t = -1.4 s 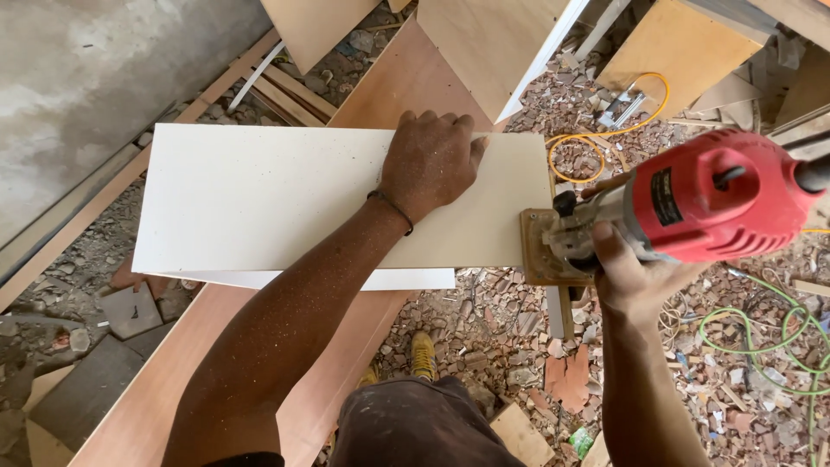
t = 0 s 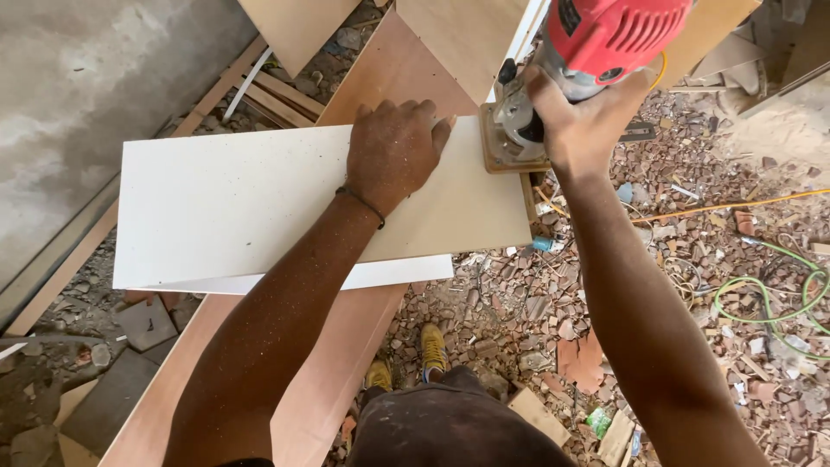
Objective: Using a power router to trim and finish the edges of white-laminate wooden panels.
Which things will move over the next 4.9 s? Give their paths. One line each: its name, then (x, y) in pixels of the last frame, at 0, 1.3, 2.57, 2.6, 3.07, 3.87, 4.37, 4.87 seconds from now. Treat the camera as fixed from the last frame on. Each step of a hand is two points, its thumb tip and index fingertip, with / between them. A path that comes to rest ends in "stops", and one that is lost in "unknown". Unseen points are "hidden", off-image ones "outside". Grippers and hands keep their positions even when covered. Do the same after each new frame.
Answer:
red and silver trim router: (577, 58) (686, 233) (724, 382) (726, 384) (748, 415) (758, 418) (735, 394) (728, 408)
white laminate wooden drawer box: (324, 208) (329, 204) (386, 256) (387, 262) (336, 257) (355, 290) (356, 280) (353, 256)
left hand: (449, 124)/(423, 126) (446, 124)/(422, 121) (317, 174)/(338, 133) (312, 175)/(334, 135) (239, 171)/(232, 167) (272, 219)/(260, 192) (484, 352)/(470, 326) (397, 270)/(378, 248)
right hand: (534, 74)/(575, 40) (607, 241)/(632, 209) (684, 378)/(704, 375) (683, 380)/(706, 377) (716, 405)/(740, 407) (742, 411)/(747, 409) (720, 388)/(727, 379) (694, 396)/(705, 395)

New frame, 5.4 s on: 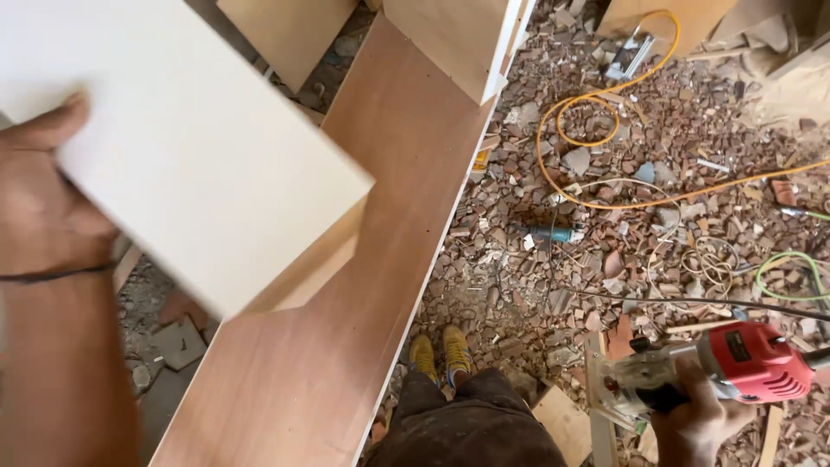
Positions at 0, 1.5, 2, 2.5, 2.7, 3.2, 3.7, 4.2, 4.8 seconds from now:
red and silver trim router: (707, 370) (580, 200) (593, 210) (586, 188) (583, 153) (574, 35) (549, 11) (591, 152) (698, 377)
white laminate wooden drawer box: (195, 149) (294, 173) (295, 174) (289, 176) (290, 176) (294, 178) (298, 179) (288, 179) (303, 165)
left hand: (95, 109)/(119, 102) (414, 125)/(389, 100) (421, 120)/(398, 105) (418, 121)/(397, 111) (421, 122)/(399, 110) (421, 123)/(402, 112) (421, 119)/(401, 105) (417, 114)/(395, 100) (433, 152)/(417, 132)
right hand: (668, 358)/(684, 355) (504, 228)/(559, 185) (508, 235)/(557, 196) (502, 208)/(581, 157) (509, 178)/(583, 127) (513, 62)/(540, 56) outside (517, 170)/(587, 122) (614, 352)/(616, 363)

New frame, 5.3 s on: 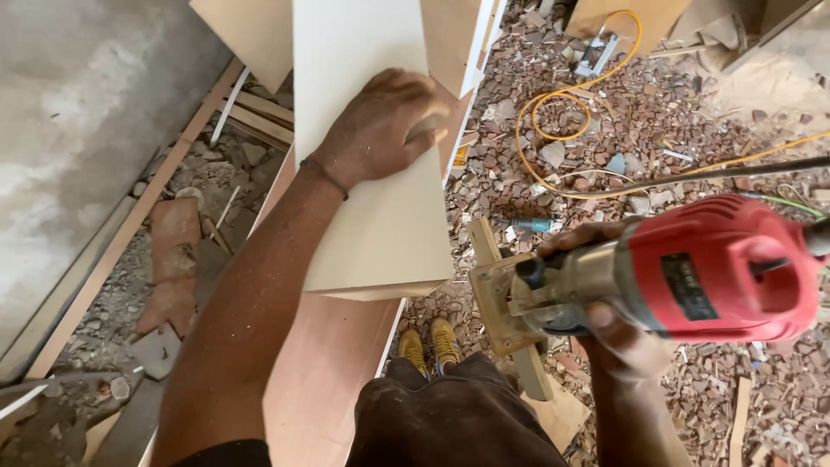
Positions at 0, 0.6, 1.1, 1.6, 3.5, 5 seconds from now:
red and silver trim router: (661, 282) (564, 322) (563, 261) (522, 117) hidden (609, 98)
white laminate wooden drawer box: (370, 149) (390, 149) (395, 146) (390, 145) (351, 159) (296, 203)
left hand: (435, 131)/(431, 113) (341, 69)/(287, 39) (340, 76)/(306, 53) (342, 78)/(305, 58) (331, 82)/(308, 49) (378, 106)/(357, 114)
right hand: (591, 310)/(601, 241) (482, 333)/(506, 260) (476, 278)/(508, 214) (461, 156)/(508, 107) unknown

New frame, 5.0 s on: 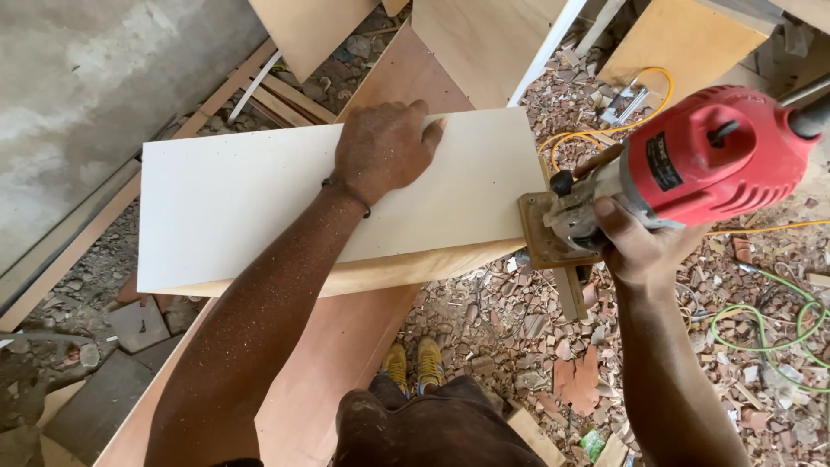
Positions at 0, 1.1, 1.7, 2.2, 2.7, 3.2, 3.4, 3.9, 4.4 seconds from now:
red and silver trim router: (674, 175) (583, 26) (681, 226) (669, 337) (637, 342) (555, 220) (509, 133) outside outside
white laminate wooden drawer box: (340, 201) (344, 206) (314, 200) (350, 201) (380, 202) (389, 201) (395, 203) (408, 219) (409, 217)
left hand: (440, 127)/(415, 130) (443, 135)/(426, 134) (432, 194)/(398, 184) unknown
right hand: (606, 203)/(628, 171) (568, 21)/outside (634, 212)/(665, 169) (583, 362)/(613, 284) (548, 367)/(576, 285) (492, 256)/(507, 208) (461, 176)/(484, 127) outside outside

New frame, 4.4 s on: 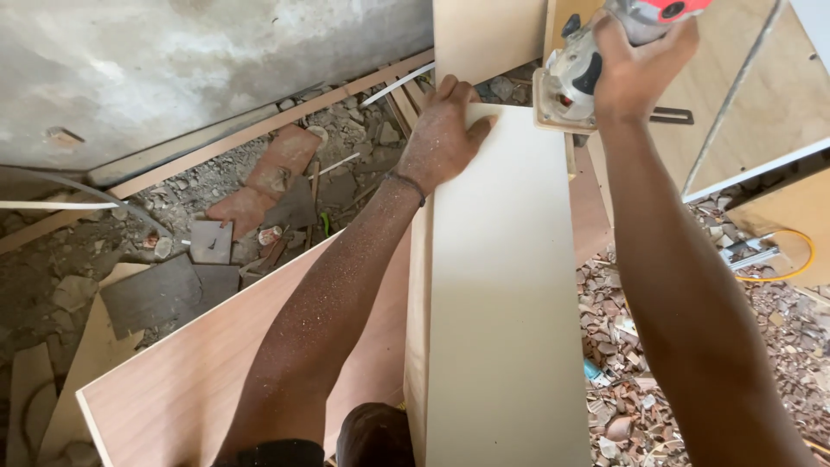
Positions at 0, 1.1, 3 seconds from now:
red and silver trim router: (607, 49) outside (612, 378)
white laminate wooden drawer box: (499, 285) (436, 238) (436, 238)
left hand: (486, 125)/(473, 104) outside (599, 420)/(585, 410)
right hand: (602, 17)/(642, 5) (679, 445)/(743, 426) (627, 381)/(626, 367)

